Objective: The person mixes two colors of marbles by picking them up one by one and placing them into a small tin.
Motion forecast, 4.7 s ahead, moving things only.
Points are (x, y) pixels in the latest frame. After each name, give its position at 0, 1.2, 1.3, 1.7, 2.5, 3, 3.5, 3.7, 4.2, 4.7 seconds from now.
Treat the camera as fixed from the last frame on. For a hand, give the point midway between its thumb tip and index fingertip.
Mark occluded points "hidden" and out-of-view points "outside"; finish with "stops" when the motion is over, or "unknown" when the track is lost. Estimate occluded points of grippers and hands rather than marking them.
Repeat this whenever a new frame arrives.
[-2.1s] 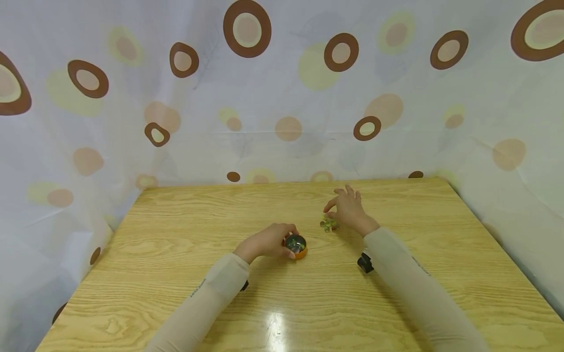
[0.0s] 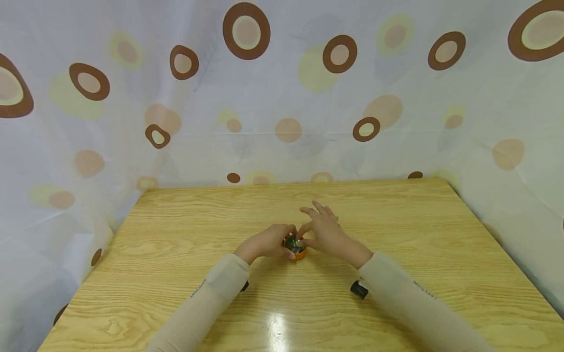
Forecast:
pale green glass marble: hidden (336, 219) (336, 219) (336, 219) (337, 217) (333, 215) (325, 219) (317, 223) (305, 235) (298, 243)
right hand: (305, 240) (343, 210) (344, 211) (341, 214) (340, 215) (337, 213) (330, 219) (323, 223) (310, 233) (305, 244)

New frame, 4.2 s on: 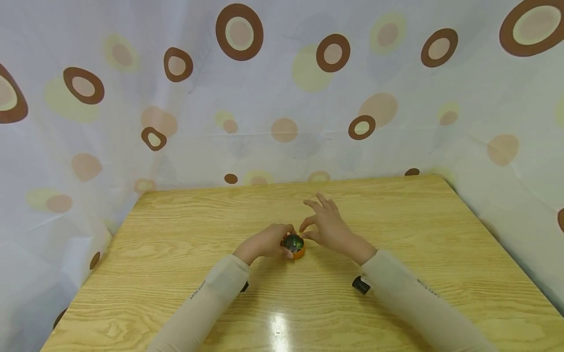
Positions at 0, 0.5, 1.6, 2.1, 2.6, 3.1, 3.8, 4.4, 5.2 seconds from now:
pale green glass marble: (301, 234) (295, 243) hidden hidden hidden hidden hidden hidden hidden
clear glass marble: (332, 227) (332, 227) (332, 227) (332, 227) (335, 224) (336, 225) (336, 223) (317, 224) (296, 241)
right hand: (307, 232) (302, 243) (329, 220) (338, 220) (340, 222) (340, 223) (340, 222) (322, 224) (303, 240)

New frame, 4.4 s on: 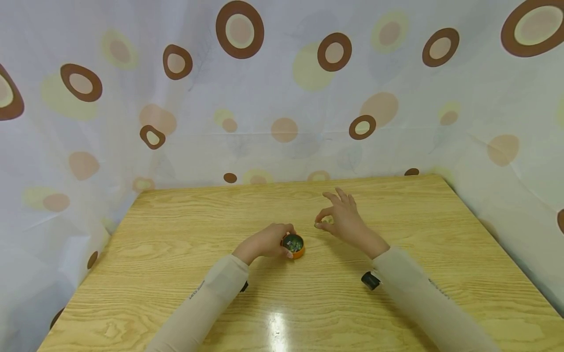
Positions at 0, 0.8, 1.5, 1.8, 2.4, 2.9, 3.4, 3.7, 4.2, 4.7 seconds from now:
clear glass marble: (317, 224) (296, 242) hidden hidden hidden hidden hidden hidden hidden hidden
dark red marble: hidden hidden hidden hidden (337, 221) (338, 222) (338, 221) (332, 220) (319, 224) (308, 228)
right hand: (322, 224) (303, 240) (314, 223) (323, 213) (341, 214) (342, 220) (342, 220) (338, 220) (326, 222) (313, 226)

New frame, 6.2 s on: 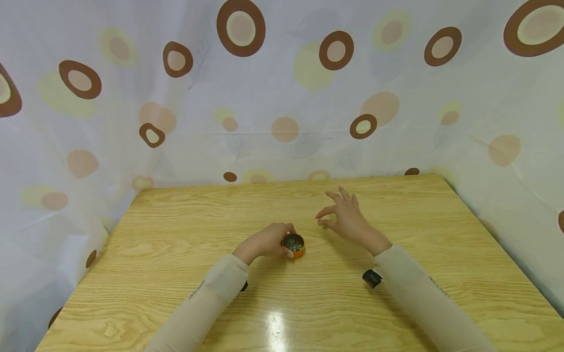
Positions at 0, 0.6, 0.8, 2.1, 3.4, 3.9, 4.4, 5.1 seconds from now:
yellow-green glass marble: hidden (332, 220) (333, 220) (321, 218) (299, 232) hidden hidden hidden
right hand: (324, 220) (338, 219) (337, 220) (326, 218) (305, 232) (318, 219) (328, 219) (331, 226)

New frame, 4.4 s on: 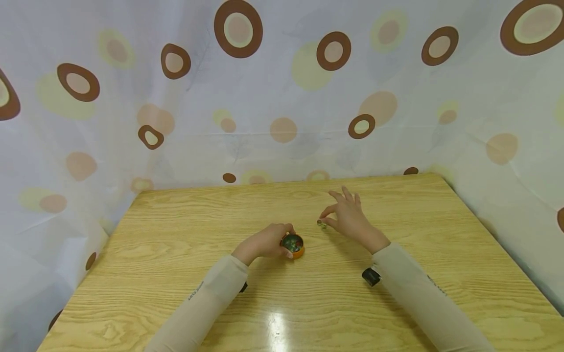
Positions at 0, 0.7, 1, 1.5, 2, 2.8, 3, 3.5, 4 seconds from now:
blue-green glass marble: (323, 227) (323, 227) (325, 228) (324, 229) (315, 230) (300, 239) (298, 242) hidden hidden
right hand: (327, 219) (330, 226) (329, 228) (329, 228) (320, 230) (306, 238) (303, 241) (308, 234) (320, 221)

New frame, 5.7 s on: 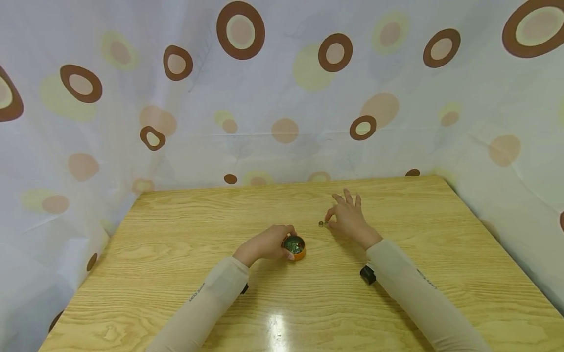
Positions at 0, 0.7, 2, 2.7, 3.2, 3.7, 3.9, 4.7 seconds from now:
green glass marble: (327, 224) (328, 222) (302, 234) hidden hidden hidden hidden hidden
right hand: (332, 222) (331, 221) (308, 233) (321, 219) (326, 219) (327, 222) (327, 222) (318, 220)

